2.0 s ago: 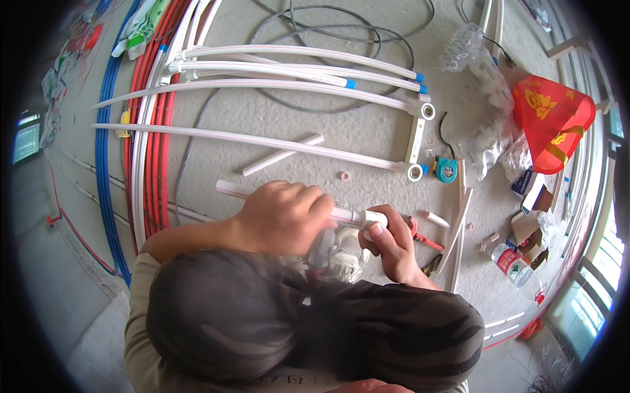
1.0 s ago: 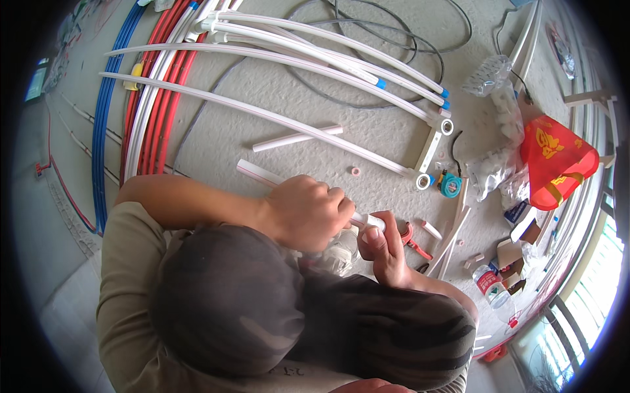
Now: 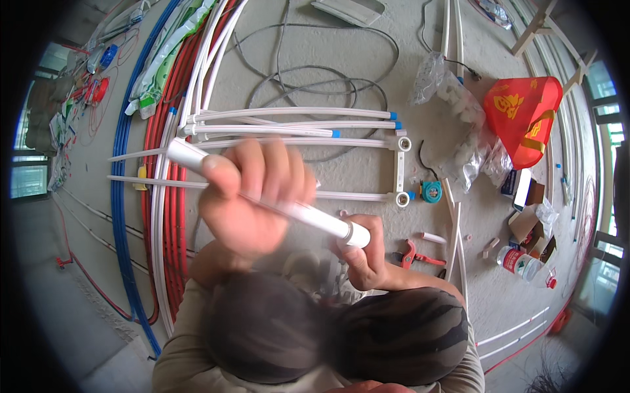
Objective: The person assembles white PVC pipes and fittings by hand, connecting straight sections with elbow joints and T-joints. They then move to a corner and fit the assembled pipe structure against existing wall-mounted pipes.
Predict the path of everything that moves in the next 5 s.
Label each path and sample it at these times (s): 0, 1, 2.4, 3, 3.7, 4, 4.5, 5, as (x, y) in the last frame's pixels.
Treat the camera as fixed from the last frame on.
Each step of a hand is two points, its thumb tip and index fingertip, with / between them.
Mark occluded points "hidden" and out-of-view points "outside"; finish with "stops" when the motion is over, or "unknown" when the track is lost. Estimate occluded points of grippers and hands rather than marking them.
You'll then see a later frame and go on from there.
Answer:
short white pipe: (268, 196) (317, 157) (319, 191) (348, 180) (309, 175) (308, 207) (319, 196) (340, 175)
white elbow fitting: (356, 237) (348, 239) (347, 253) (343, 255) (331, 253) (333, 261) (335, 264) (342, 248)
left hand: (196, 167)/(247, 187) (315, 94)/(308, 148) (349, 163)/(332, 202) (382, 178)/(356, 193) (328, 173)/(318, 187) (338, 235)/(322, 225) (351, 225)/(330, 219) (357, 173)/(343, 182)
right hand: (349, 246)/(347, 224) (343, 256)/(332, 222) (334, 261)/(332, 244) (320, 264)/(327, 258) (350, 238)/(310, 242) (350, 253)/(316, 253) (354, 252)/(321, 256) (356, 232)/(329, 238)

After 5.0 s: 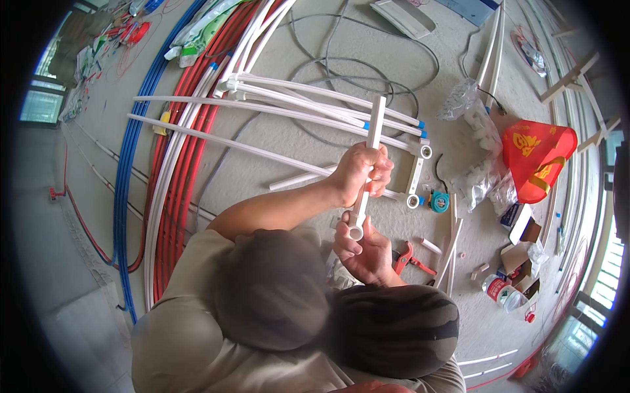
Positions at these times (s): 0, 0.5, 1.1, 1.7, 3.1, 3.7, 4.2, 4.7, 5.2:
short white pipe: (370, 159) (368, 155) (368, 153) (399, 209) (405, 202) (400, 179) stops
white elbow fitting: (355, 227) (361, 229) (354, 225) hidden (396, 249) (391, 227) stops
short white pipe: (305, 178) (305, 178) (305, 178) (305, 178) (304, 177) (319, 162) (325, 165) (332, 165) (309, 132)
left hand: (387, 161)/(373, 166) (392, 163)/(377, 170) (393, 148)/(374, 162) (384, 251)/(375, 233) (284, 186)/(287, 179) (310, 166)/(303, 166) (315, 172)/(310, 167) (321, 174)/(317, 171) (314, 121)/(317, 125)
right hand: (371, 216)/(345, 215) (380, 211)/(347, 211) (344, 227)/(340, 215) (341, 248)/(342, 231) (385, 245)/(395, 238) (434, 255)/(435, 252) (455, 201)/(462, 191) (467, 198)/(469, 194) (488, 208)/(486, 191)

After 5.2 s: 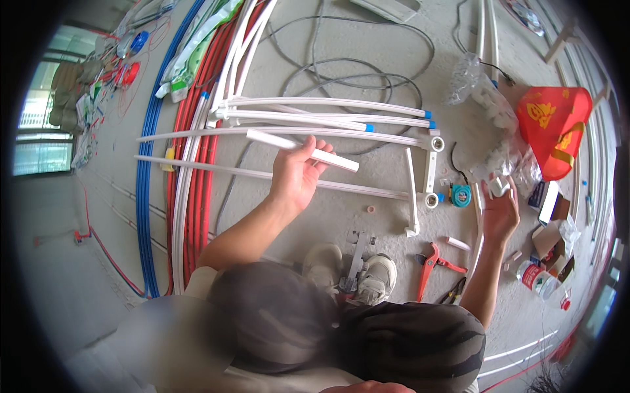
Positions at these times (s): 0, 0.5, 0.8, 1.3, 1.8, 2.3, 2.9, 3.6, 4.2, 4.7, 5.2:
short white pipe: (303, 150) (333, 165) (336, 172) (362, 193) (309, 208) (305, 229) stops
white elbow fitting: (498, 186) (442, 194) (398, 199) (402, 221) (404, 239) (386, 245) (383, 246) (381, 252) stops
left hand: (309, 136)/(313, 139) (336, 147)/(343, 151) (356, 161)/(345, 165) (376, 199)/(370, 197) (333, 220)/(328, 211) (327, 238)/(321, 232) (331, 239)/(321, 235) (334, 242)/(323, 239) (336, 244)/(327, 242) stops
right hand: (513, 195)/(508, 177) (383, 186)/(384, 169) (396, 171)/(383, 183) (393, 198)/(392, 182) (408, 227)/(400, 228) (388, 246)/(380, 243) (381, 247)/(376, 250) (376, 257)/(380, 252) (373, 262)/(379, 251) stops

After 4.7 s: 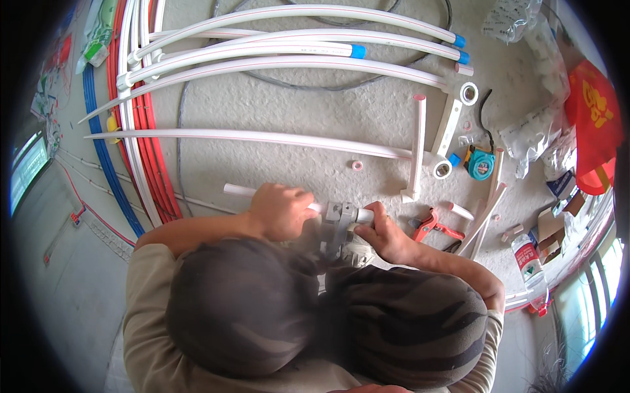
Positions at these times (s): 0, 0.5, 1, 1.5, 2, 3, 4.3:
short white pipe: (276, 198) (276, 199) (277, 195) (280, 191) (283, 187) (280, 187) (264, 208)
white elbow fitting: (365, 217) (365, 219) (366, 214) (371, 208) (371, 206) (368, 204) (373, 212)
left hand: (313, 213)/(302, 210) (312, 215)/(302, 211) (314, 211)/(303, 206) (305, 205)/(307, 200) (309, 202)/(310, 197) (313, 202)/(308, 194) (298, 221)/(294, 208)
right hand: (358, 230)/(366, 213) (358, 233)/(366, 213) (357, 227)/(365, 208) (360, 220)/(364, 209) (361, 218)/(365, 206) (358, 218)/(365, 205) (377, 206)/(371, 217)

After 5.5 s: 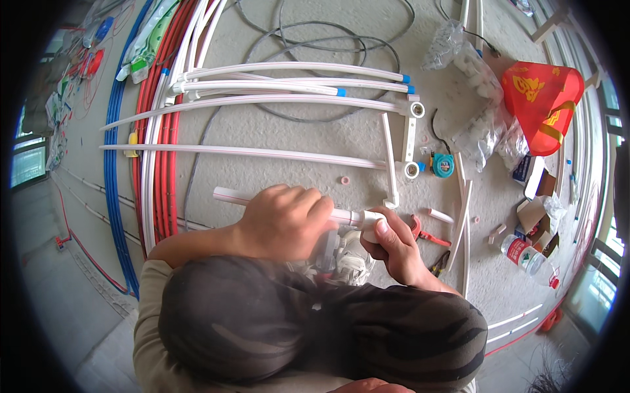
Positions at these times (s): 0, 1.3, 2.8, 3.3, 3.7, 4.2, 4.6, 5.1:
short white pipe: (287, 207) (290, 210) (230, 199) (237, 183) (243, 192) (284, 160) (377, 121) (343, 118)
white elbow fitting: (373, 222) (366, 226) (350, 237) (344, 230) (348, 235) (343, 220) (347, 208) (342, 221)
left hand: (331, 224)/(317, 214) (332, 229)/(323, 222) (245, 228)/(264, 233) (248, 202)/(259, 214) (262, 240)/(266, 228) (344, 173)/(314, 189) (420, 124)/(384, 138) (385, 107)/(356, 144)
right hand: (379, 217)/(360, 217) (368, 227)/(356, 228) (337, 252)/(334, 224) (327, 245)/(333, 217) (330, 248)/(333, 223) (314, 241)/(331, 199) (345, 212)/(328, 211) (365, 202)/(326, 209)

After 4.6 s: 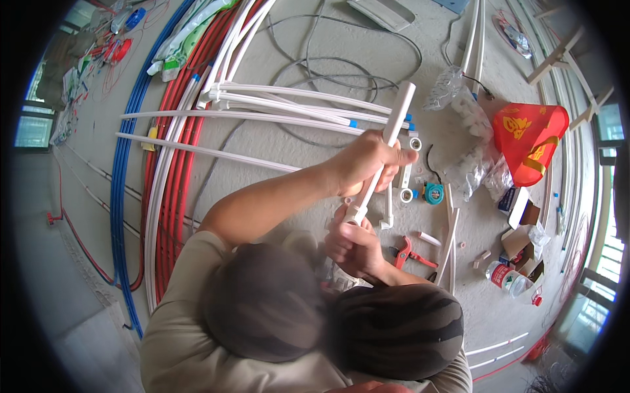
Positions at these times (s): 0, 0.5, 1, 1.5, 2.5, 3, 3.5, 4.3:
short white pipe: (385, 148) (361, 143) (362, 151) (353, 150) (309, 193) (301, 207) (314, 212) (361, 141)
white elbow fitting: (354, 216) (351, 223) (353, 225) (352, 226) (364, 231) (356, 224) (356, 226) (349, 218)
left hand: (416, 152)/(389, 161) (392, 138)/(368, 164) (391, 146)/(365, 161) (383, 163)/(358, 176) (324, 219)/(313, 210) (333, 233)/(312, 225) (349, 235)/(326, 224) (397, 132)/(372, 145)
right hand: (352, 218)/(337, 219) (369, 212)/(337, 215) (370, 212)/(342, 217) (372, 217)/(344, 220) (351, 241)/(358, 218) (356, 234)/(348, 208) (369, 220)/(344, 212) (363, 217)/(335, 199)

